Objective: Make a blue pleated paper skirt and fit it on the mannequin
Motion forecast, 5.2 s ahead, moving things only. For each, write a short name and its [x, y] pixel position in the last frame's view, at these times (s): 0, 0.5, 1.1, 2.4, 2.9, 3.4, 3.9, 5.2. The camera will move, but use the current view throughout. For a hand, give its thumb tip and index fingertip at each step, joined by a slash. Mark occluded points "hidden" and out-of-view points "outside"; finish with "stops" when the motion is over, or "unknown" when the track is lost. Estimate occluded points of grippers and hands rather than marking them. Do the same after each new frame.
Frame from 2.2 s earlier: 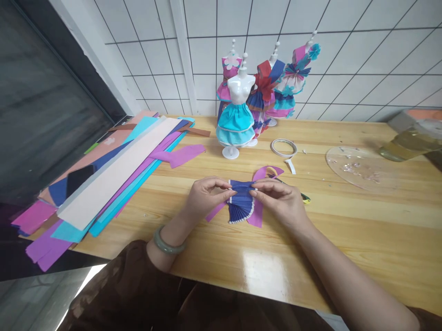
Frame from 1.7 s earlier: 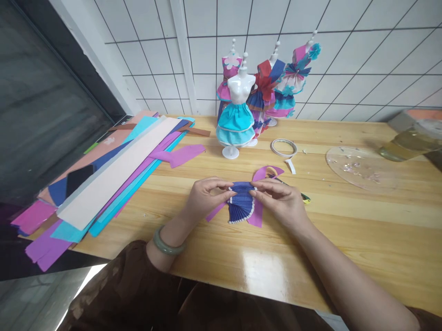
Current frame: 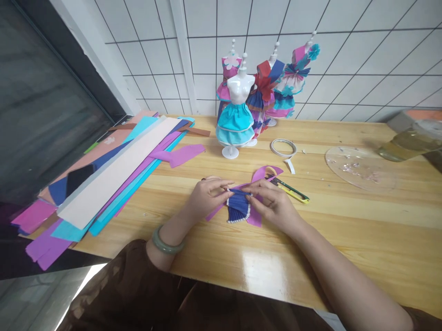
left hand: [232, 193]/[235, 184] [234, 194]/[238, 194] [237, 197]/[241, 198] [239, 200]/[241, 191] [237, 195]/[240, 182] [241, 198]/[236, 169] [235, 191]/[232, 167] [240, 206]/[235, 170]
right hand: [250, 198]/[241, 192] [244, 201]/[239, 186] [244, 200]/[240, 198] [245, 199]/[239, 196] [247, 196]/[241, 193] [251, 191]/[248, 186] [248, 194]/[242, 191] [249, 192]/[243, 188]

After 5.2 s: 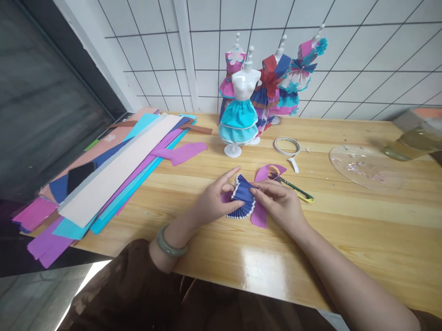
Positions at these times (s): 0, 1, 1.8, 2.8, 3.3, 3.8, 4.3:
blue pleated paper with white trim: [243, 197] [243, 199] [240, 201] [237, 204] [236, 203] [240, 201] [243, 203]
left hand: [244, 205]/[239, 169] [241, 199]/[245, 200] [238, 196]/[242, 193] [234, 191]/[237, 185] [232, 191]/[236, 192] [231, 192]/[239, 191] [233, 194]/[242, 195]
right hand: [252, 191]/[247, 187] [252, 193]/[246, 189] [250, 196]/[244, 193] [251, 194]/[247, 175] [247, 200]/[242, 195] [248, 196]/[246, 191] [250, 198]/[248, 189]

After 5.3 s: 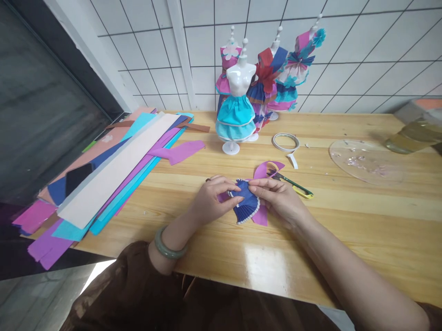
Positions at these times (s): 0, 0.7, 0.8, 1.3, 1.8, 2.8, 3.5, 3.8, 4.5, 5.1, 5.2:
blue pleated paper with white trim: [246, 200] [248, 199] [248, 199] [247, 204] [248, 205] [244, 205] [242, 206] [241, 205] [240, 208] [242, 204] [243, 204]
left hand: [243, 199]/[242, 191] [235, 195]/[243, 188] [235, 195]/[242, 189] [235, 198]/[240, 196] [237, 200]/[239, 198] [232, 199]/[239, 198] [235, 198]/[239, 196] [232, 197]/[238, 190] [234, 200]/[242, 184] [238, 192]/[235, 174] [240, 194]/[237, 174]
right hand: [251, 189]/[251, 184] [253, 187]/[253, 181] [253, 188]/[252, 180] [251, 197]/[248, 187] [250, 200]/[245, 187] [249, 197]/[246, 192] [245, 198]/[242, 194] [247, 195]/[243, 195] [246, 201]/[238, 192] [249, 191]/[246, 190] [247, 192]/[246, 191]

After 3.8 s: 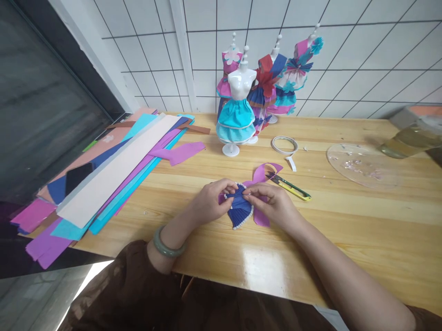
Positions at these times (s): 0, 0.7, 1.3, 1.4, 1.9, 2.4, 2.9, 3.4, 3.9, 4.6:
blue pleated paper with white trim: [240, 206] [239, 209] [241, 205] [242, 205] [241, 206] [244, 198] stops
left hand: [231, 198]/[238, 191] [233, 201]/[242, 185] [237, 193]/[235, 175] [240, 195]/[236, 175] [239, 192]/[235, 174] [243, 197]/[237, 167] [244, 202]/[241, 166] [243, 200]/[238, 165] [243, 200]/[238, 165] [244, 203]/[238, 166]
right hand: [246, 196]/[243, 196] [245, 202]/[237, 193] [248, 193]/[245, 192] [247, 193]/[245, 192] [245, 195]/[242, 193] [248, 189]/[246, 186] [245, 191]/[244, 186] stops

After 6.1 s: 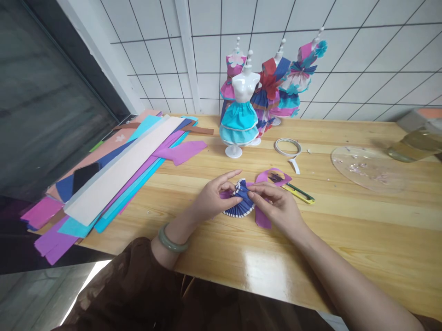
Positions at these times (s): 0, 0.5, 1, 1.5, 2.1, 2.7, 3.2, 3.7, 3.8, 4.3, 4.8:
left hand: [243, 202]/[240, 170] [242, 200]/[240, 170] [244, 205]/[240, 171] [244, 204]/[240, 170] [242, 203]/[243, 175] [244, 207]/[241, 173] [243, 203]/[240, 172] [243, 204]/[248, 183] [243, 203]/[249, 186] [242, 201]/[245, 183] [242, 203]/[251, 193]
right hand: [249, 194]/[244, 191] [250, 196]/[242, 192] [249, 197]/[242, 195] [249, 197]/[243, 194] [251, 198]/[244, 197] [249, 199]/[242, 197] [248, 200]/[240, 200] [247, 204]/[239, 198] [247, 205]/[239, 199] [248, 203]/[242, 198] [248, 205]/[240, 201]

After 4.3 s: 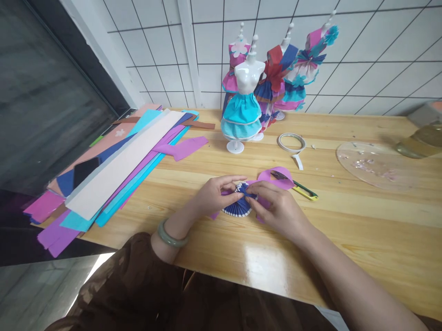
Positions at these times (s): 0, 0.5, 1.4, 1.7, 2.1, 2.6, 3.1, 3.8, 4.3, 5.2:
blue pleated paper with white trim: [239, 200] [243, 204] [240, 194] [241, 190] [242, 190] [244, 190] [247, 192] [246, 199] stops
left hand: [243, 197]/[247, 179] [243, 199]/[253, 189] [237, 186]/[245, 180] [237, 185]/[244, 179] [237, 186]/[244, 179] [238, 188]/[245, 181] [242, 188]/[246, 184] [244, 199]/[248, 195] [243, 197]/[248, 194] [242, 194]/[245, 190]
right hand: [250, 199]/[243, 194] [250, 201]/[241, 197] [255, 192]/[251, 189] [255, 192]/[251, 189] [252, 191]/[251, 183] [254, 191]/[253, 186] [256, 188]/[258, 185] [254, 199]/[243, 179] [253, 200]/[247, 193] [254, 197]/[249, 192]

